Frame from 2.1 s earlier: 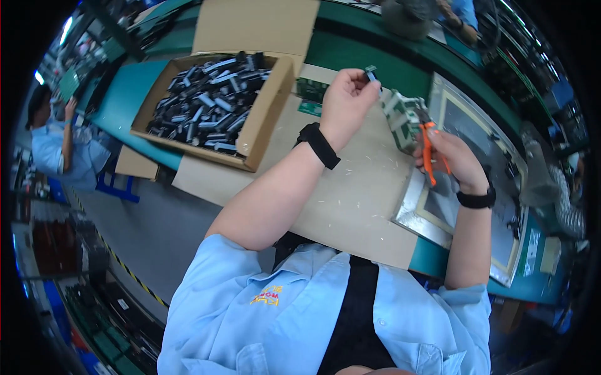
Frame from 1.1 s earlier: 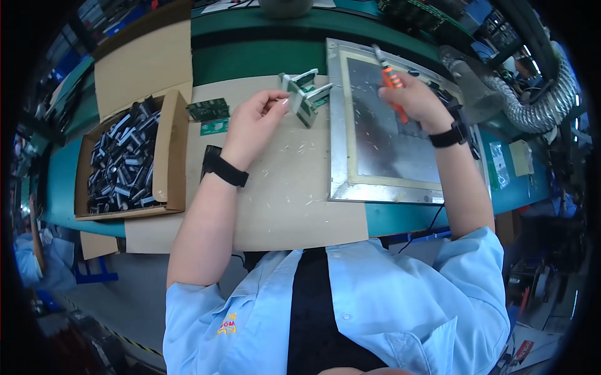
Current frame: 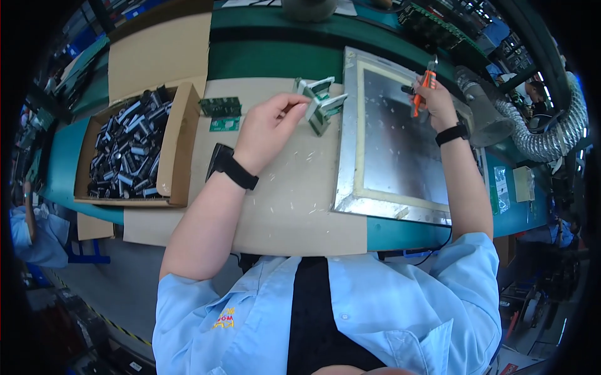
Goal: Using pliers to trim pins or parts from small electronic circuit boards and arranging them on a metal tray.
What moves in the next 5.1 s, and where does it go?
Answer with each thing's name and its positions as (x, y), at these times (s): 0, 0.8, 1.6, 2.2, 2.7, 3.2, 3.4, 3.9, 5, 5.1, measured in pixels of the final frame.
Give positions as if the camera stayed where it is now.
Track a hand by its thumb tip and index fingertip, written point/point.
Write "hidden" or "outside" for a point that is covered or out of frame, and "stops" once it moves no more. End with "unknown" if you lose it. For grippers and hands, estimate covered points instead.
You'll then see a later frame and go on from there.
orange-handled cutting pliers: (428, 80) (374, 91) (362, 107) (340, 110) (341, 110) (342, 109) (343, 108) (355, 106) (459, 115) (453, 114)
black cylindrical capacitor: (408, 90) (315, 104) (307, 96) (306, 94) (307, 95) (308, 94) (307, 93) (174, 79) hidden hidden
left hand: (305, 110)/(306, 103) (320, 118)/(314, 104) (309, 104)/(301, 96) (309, 101)/(301, 95) (309, 103)/(301, 96) (310, 102)/(302, 95) (311, 100)/(302, 91) (166, 82)/(178, 71) (313, 133)/(311, 117) (311, 134)/(310, 118)
right hand: (415, 85)/(418, 81) (357, 103)/(352, 96) (353, 119)/(349, 115) (332, 116)/(341, 127) (332, 120)/(347, 130) (331, 118)/(344, 127) (334, 108)/(341, 123) (355, 101)/(345, 112) (455, 122)/(459, 117) (451, 122)/(455, 117)

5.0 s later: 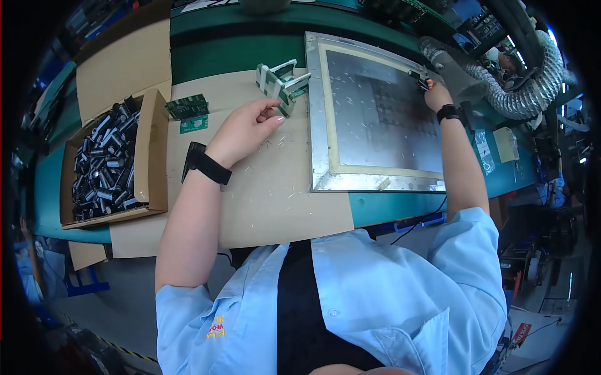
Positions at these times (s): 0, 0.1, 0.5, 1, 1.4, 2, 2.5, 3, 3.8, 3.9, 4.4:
orange-handled cutting pliers: (428, 83) (422, 84) (420, 82) (316, 85) (313, 74) (315, 74) (304, 85) (338, 81) (311, 109) (304, 117) (297, 117)
green and white circuit board jig: (282, 86) (282, 86) (282, 86) (282, 86) (280, 89) (282, 89) (280, 112) (278, 111) (279, 106) stops
black cylindrical capacitor: hidden hidden hidden (298, 94) (250, 81) (260, 87) (263, 97) (258, 105) (258, 97) stops
left hand: (280, 119)/(277, 104) (278, 120)/(275, 105) (276, 117)/(274, 104) (292, 105)/(289, 99) (259, 87)/(255, 82) (267, 95)/(260, 84) (264, 103)/(259, 91) (259, 113)/(253, 104) (259, 103)/(255, 92) stops
right hand: (425, 91)/(429, 86) (421, 92)/(424, 86) (419, 90)/(424, 84) (310, 101)/(312, 79) (304, 89)/(300, 73) (308, 91)/(299, 74) (304, 101)/(292, 88) (335, 103)/(320, 84) (310, 122)/(298, 121) (301, 130)/(294, 130) (290, 128)/(292, 134)

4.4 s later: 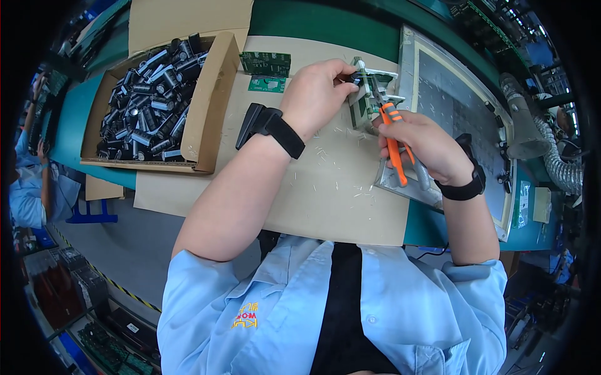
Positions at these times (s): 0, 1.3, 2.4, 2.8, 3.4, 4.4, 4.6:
orange-handled cutting pliers: (390, 116) (386, 114) (457, 116) (503, 172) (488, 160) (486, 116) (491, 117)
left hand: (352, 86)/(350, 73) (354, 86)/(349, 72) (352, 79)/(352, 68) (346, 79)/(349, 72) (341, 78)/(344, 73) (348, 84)/(351, 75) (345, 85)/(347, 76)
right hand: (380, 126)/(376, 131) (389, 101)/(377, 122) (449, 126)/(441, 117) (502, 180)/(505, 174) (487, 172)/(483, 151) (487, 127)/(486, 115) (490, 123)/(495, 123)

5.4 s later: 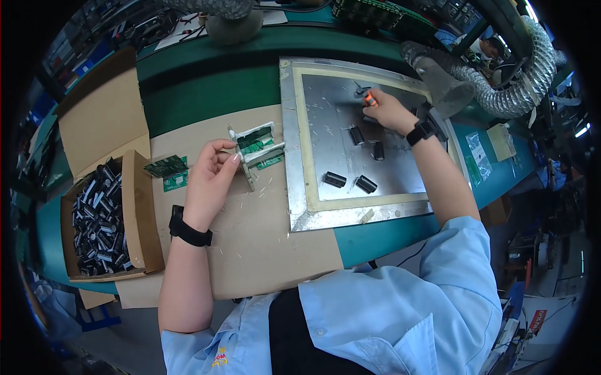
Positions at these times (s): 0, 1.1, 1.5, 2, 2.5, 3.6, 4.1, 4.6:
orange-handled cutting pliers: (370, 98) (402, 114) (382, 138) (410, 90) (411, 86) (374, 86) (362, 82) (243, 181)
black cylindrical capacitor: hidden hidden hidden hidden hidden (331, 128) (317, 116) (317, 116)
left hand: (236, 158)/(235, 146) (239, 154)/(238, 142) (240, 154)/(238, 143) (240, 158)/(238, 146) (238, 162)/(234, 148) (242, 154)/(239, 143) (228, 145)/(228, 135) (228, 154)/(235, 137)
right hand: (367, 109)/(369, 99) (398, 128)/(397, 116) (385, 149)/(378, 135) (409, 96)/(413, 95) (407, 91)/(410, 94) (367, 101)/(367, 91) (362, 92)/(359, 81) (258, 169)/(239, 166)

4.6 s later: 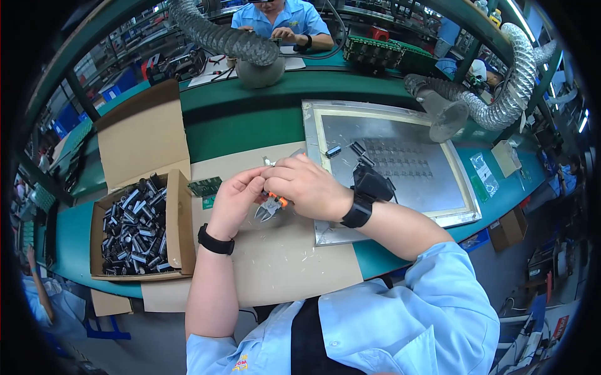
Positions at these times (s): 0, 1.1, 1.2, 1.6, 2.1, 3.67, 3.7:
orange-handled cutting pliers: (275, 201) (308, 143) (307, 144) (318, 140) (315, 139) (310, 143) (310, 143)
green and white circuit board jig: (271, 164) (281, 180) stops
right hand: (287, 192)/(272, 188) (293, 154)/(298, 144) (293, 156)/(296, 146) (302, 147)/(304, 149) (298, 152)/(302, 151) (292, 156)/(299, 149) (292, 156)/(299, 149)

